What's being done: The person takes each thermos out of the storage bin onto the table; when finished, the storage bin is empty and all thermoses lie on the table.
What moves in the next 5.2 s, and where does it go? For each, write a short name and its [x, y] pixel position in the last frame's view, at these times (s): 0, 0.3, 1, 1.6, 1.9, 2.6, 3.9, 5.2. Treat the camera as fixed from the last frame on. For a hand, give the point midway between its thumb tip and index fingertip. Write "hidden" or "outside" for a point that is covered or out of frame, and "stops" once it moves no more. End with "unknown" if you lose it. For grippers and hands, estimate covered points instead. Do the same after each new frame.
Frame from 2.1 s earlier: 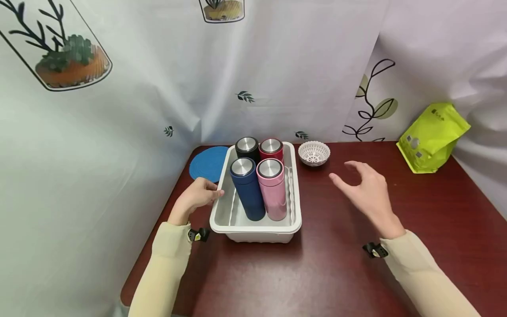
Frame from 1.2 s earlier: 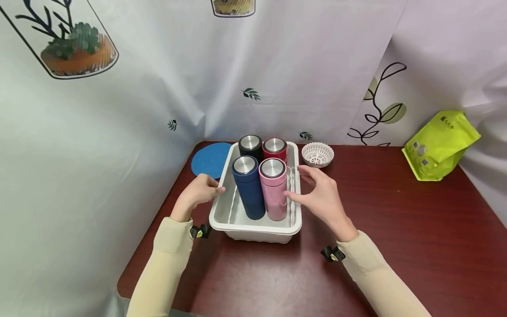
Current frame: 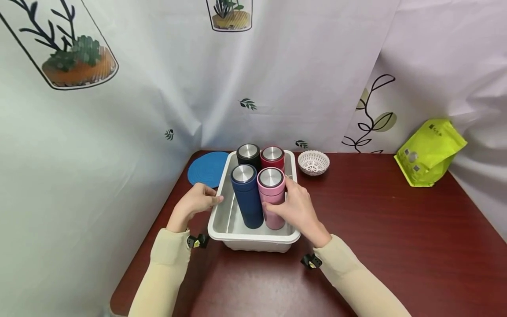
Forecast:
pink thermos: [273, 199] [273, 199] [277, 192] [279, 188] [283, 184] [299, 172] [330, 161] [325, 168]
right hand: [266, 193] [268, 193] [273, 188] [273, 182] [278, 179] [295, 166] [327, 153] [322, 160]

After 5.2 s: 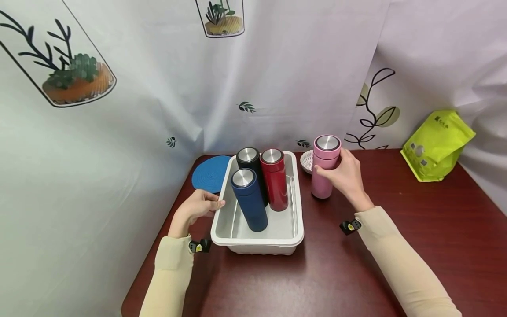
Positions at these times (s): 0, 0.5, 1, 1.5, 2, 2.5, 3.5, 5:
pink thermos: [325, 167] [320, 171] [317, 170] [294, 175] stops
right hand: [322, 159] [322, 162] [323, 163] [329, 150] [320, 140] [293, 151] [268, 171] [273, 166]

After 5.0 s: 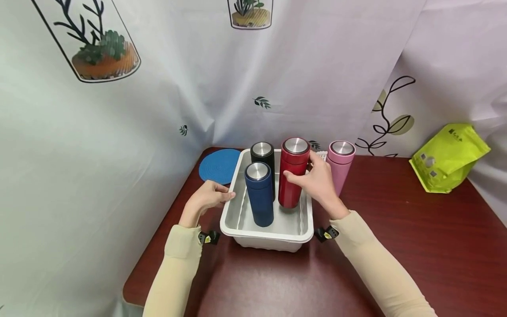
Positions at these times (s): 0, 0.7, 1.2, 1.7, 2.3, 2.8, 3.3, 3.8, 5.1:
red thermos: [292, 173] [300, 167] [311, 159] [328, 158] [347, 160] [348, 170] [356, 176] [364, 179] [376, 177]
right hand: [288, 163] [296, 154] [308, 147] [325, 146] [345, 148] [347, 158] [354, 164] [367, 168] [378, 165]

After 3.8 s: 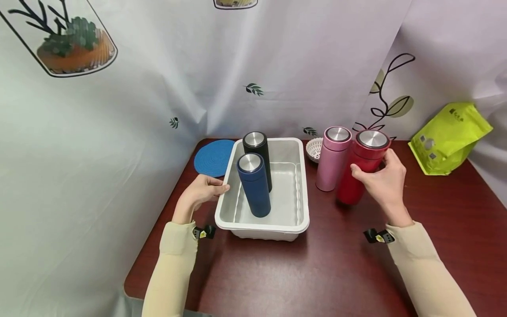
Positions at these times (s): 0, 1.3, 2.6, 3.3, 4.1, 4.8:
red thermos: [361, 167] [374, 164] [376, 170] stops
right hand: [363, 156] [376, 151] [392, 140] [349, 147] [293, 160] [259, 179]

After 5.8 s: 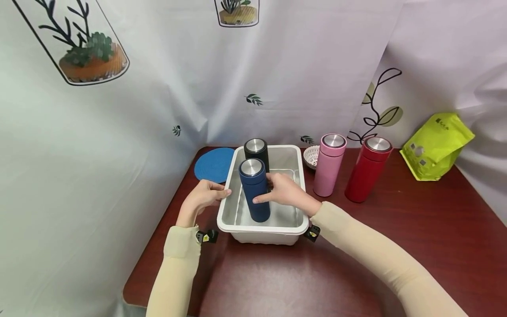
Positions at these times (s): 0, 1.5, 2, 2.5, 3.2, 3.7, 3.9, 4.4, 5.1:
blue thermos: [256, 190] [277, 169] [294, 160] [316, 151] [349, 151] [362, 157] [367, 161] [374, 165] [381, 175]
right hand: [250, 194] [276, 170] [293, 161] [314, 155] [349, 152] [364, 159] [369, 163] [378, 168] [386, 178]

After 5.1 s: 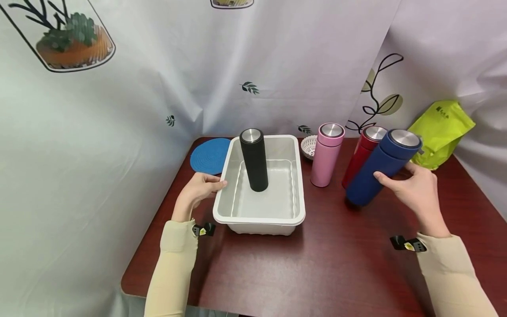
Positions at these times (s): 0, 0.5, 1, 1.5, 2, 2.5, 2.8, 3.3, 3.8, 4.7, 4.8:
blue thermos: [381, 167] [395, 170] [406, 165] [409, 165] stops
right hand: [385, 170] [399, 174] [411, 171] [412, 171] [415, 158] [431, 163] [424, 165] [388, 162] [359, 154] [313, 151] [309, 150]

